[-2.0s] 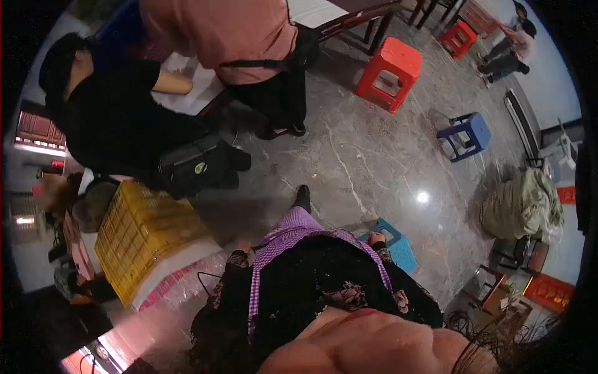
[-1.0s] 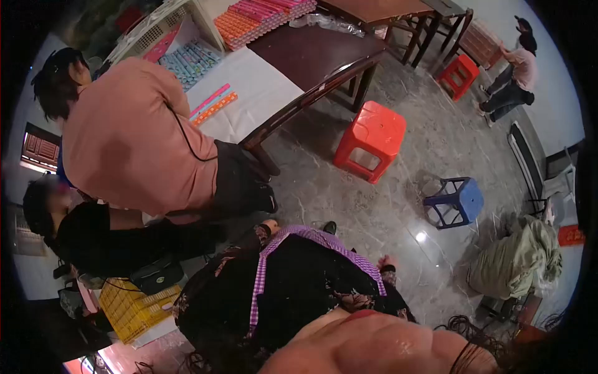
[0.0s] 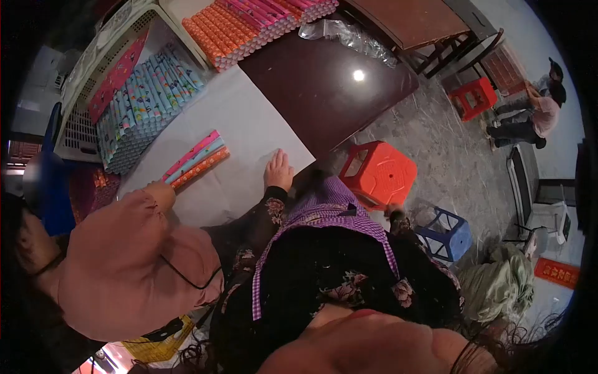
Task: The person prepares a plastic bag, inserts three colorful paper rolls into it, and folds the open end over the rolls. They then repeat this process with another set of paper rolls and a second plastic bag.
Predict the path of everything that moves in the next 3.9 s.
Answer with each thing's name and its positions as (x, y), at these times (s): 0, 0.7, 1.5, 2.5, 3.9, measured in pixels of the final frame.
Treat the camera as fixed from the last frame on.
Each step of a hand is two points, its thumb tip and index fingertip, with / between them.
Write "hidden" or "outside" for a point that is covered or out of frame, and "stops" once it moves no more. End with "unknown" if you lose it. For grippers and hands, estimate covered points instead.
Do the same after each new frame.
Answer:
clear plastic bag: (346, 36) (339, 29) (317, 27) (314, 111) (314, 111)
clear plastic bag: hidden hidden (318, 29) (320, 113) (314, 113)
left hand: (290, 168)/(284, 153) (285, 138)/(281, 137) (289, 132)/(288, 133) (315, 134)/(318, 135) (317, 140)/(316, 141)
right hand: (383, 204)/(382, 207) (356, 43)/(361, 32) (329, 33)/(321, 26) (326, 100)/(317, 97) (327, 97)/(317, 93)

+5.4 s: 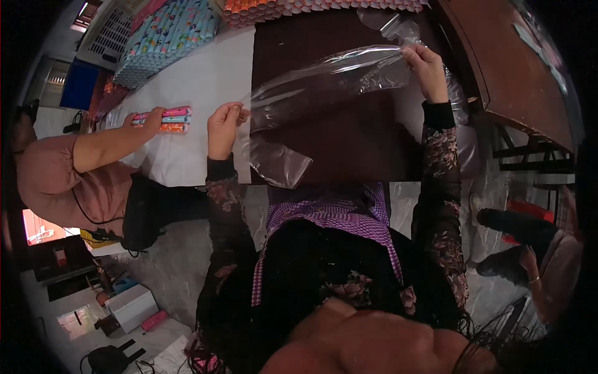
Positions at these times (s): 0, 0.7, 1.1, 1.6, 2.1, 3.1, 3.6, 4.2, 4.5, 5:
clear plastic bag: (285, 98) (269, 85) (256, 107) (262, 110) (256, 111) (269, 121) (255, 91) (265, 99) (257, 117) (261, 102)
clear plastic bag: (374, 70) (382, 82) (376, 58) (356, 52) (412, 52) (389, 55) stops
left hand: (235, 107)/(242, 105) (213, 113)/(218, 113) (223, 116)/(229, 114) (226, 125)/(232, 124) (218, 134)/(225, 132) (218, 139)/(227, 136) (198, 118)/(207, 117) (217, 120)/(225, 117) (232, 137)/(237, 131) (209, 125)/(214, 126)
right hand: (405, 48)/(401, 50) (478, 53)/(472, 48) (456, 52)/(466, 50) (345, 77)/(349, 62) (420, 58)/(412, 55) (284, 79)/(286, 67) (313, 38)/(309, 40) (326, 0)/(316, 3) (198, 60)/(199, 59) (205, 45)/(204, 46)

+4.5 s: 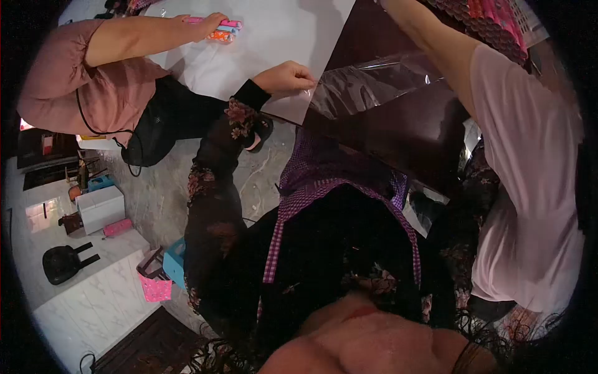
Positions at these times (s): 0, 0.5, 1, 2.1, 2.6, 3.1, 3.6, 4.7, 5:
clear plastic bag: (364, 86) (369, 69) (368, 62) (354, 55) (365, 62) (364, 71) (361, 64) (380, 50) (386, 37)
left hand: (309, 85)/(315, 79) (290, 60)/(294, 63) (269, 55)/(277, 61) (246, 57)/(245, 66) (240, 55)/(242, 66) (235, 61)/(238, 64) (232, 60)/(237, 66) (267, 12)/(257, 5) (437, 66)/(431, 60)
right hand: outside outside outside (477, 82)/(472, 79) (465, 88)/(468, 78) (458, 89)/(455, 86) (465, 88)/(461, 85) (465, 79)/(465, 87) (450, 71)/(455, 81)

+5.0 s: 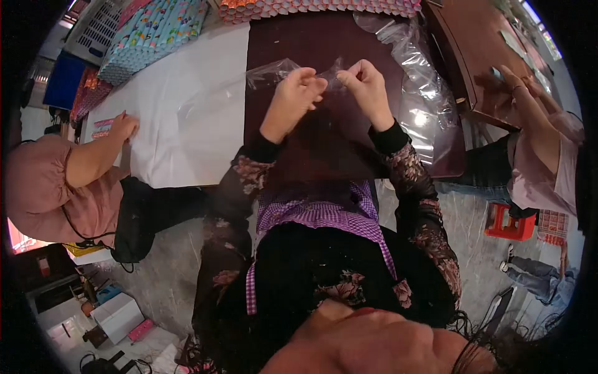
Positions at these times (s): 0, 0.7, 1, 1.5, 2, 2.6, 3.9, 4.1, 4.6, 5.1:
clear plastic bag: (257, 82) (259, 76) (231, 93) (230, 87) (223, 81) (210, 65) (194, 88) (176, 112) stops
pink patterned paper roll: hidden hidden hidden hidden outside outside (350, 8) (328, 27) (260, 74) (241, 121)
left hand: (316, 80)/(313, 75) (296, 78)/(295, 76) (313, 96)/(308, 88) (279, 84)/(275, 69) (256, 78)/(251, 71) (255, 75)/(251, 69) (239, 63)/(237, 56) (272, 35)/(287, 35) (284, 58)/(285, 66) (215, 75)/(237, 81)
right hand: (339, 73)/(350, 80) (329, 93)/(336, 92) (319, 90)/(321, 85) (317, 87)/(313, 88) outside outside (388, 59)/(381, 59) (387, 110)/(376, 107) (328, 163)/(333, 139) (321, 178)/(314, 185)

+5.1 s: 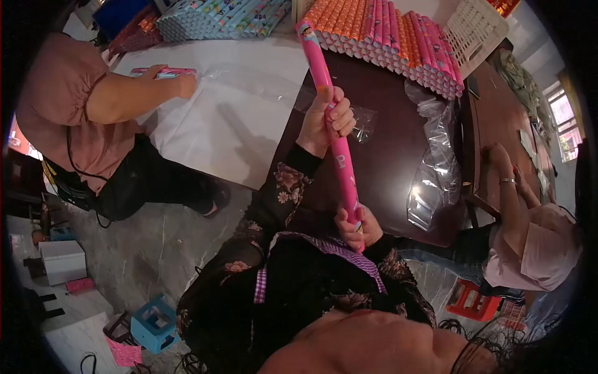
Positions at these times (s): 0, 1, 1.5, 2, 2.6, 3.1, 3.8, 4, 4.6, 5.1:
pink patterned paper roll: (335, 131) (324, 153) (325, 152) (322, 155) (347, 165) (344, 154) (319, 134) (298, 129) (339, 113) (327, 104)
left hand: (322, 85)/(335, 99) (282, 81)/(291, 95) (272, 84)/(284, 95) (268, 108)/(276, 114) (277, 136)/(282, 129) (278, 138)/(279, 133) (276, 133)/(277, 130) (280, 135)/(279, 132) (276, 137)/(275, 134) (271, 131)/(271, 129)
right hand: (359, 208)/(348, 213) (357, 207)/(350, 208) (353, 195)/(348, 188) (348, 176)/(349, 153) (362, 177)/(357, 162) (367, 165)/(364, 149) (261, 33)/(262, 34) (241, 27)/(243, 26) (232, 27)/(234, 26) (229, 31)/(234, 28)

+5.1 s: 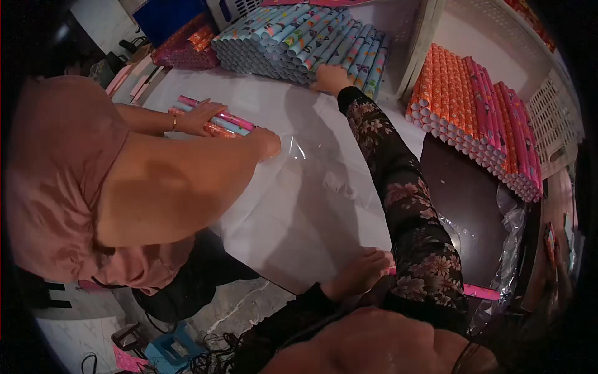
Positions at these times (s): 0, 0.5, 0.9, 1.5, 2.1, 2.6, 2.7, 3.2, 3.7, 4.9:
pink patterned paper roll: (472, 292) (469, 291) (448, 288) (437, 292) (447, 289) (446, 290) (447, 291) (447, 286) (457, 290) (458, 290)
light blue patterned paper roll: (336, 47) (341, 45) (365, 47) (459, 172) (430, 305) (428, 287) (428, 285) (435, 297) (446, 302) (446, 308)
left hand: (387, 271)/(388, 270) (386, 271)/(386, 269) (389, 271)/(390, 266) (392, 274)/(393, 269) (386, 269)/(390, 263) (385, 270)/(393, 264) (385, 270)/(395, 264) (379, 274)/(394, 266) (383, 293)/(403, 273) (378, 292)/(395, 282)
right hand: (319, 81)/(325, 77) (324, 72)/(332, 65) (357, 65)/(359, 67) (478, 243)/(462, 234) (466, 351)/(467, 338) (475, 326)/(477, 313) (477, 321)/(479, 310) (480, 312)/(485, 300) (482, 314)/(488, 302) (520, 267)/(522, 267)

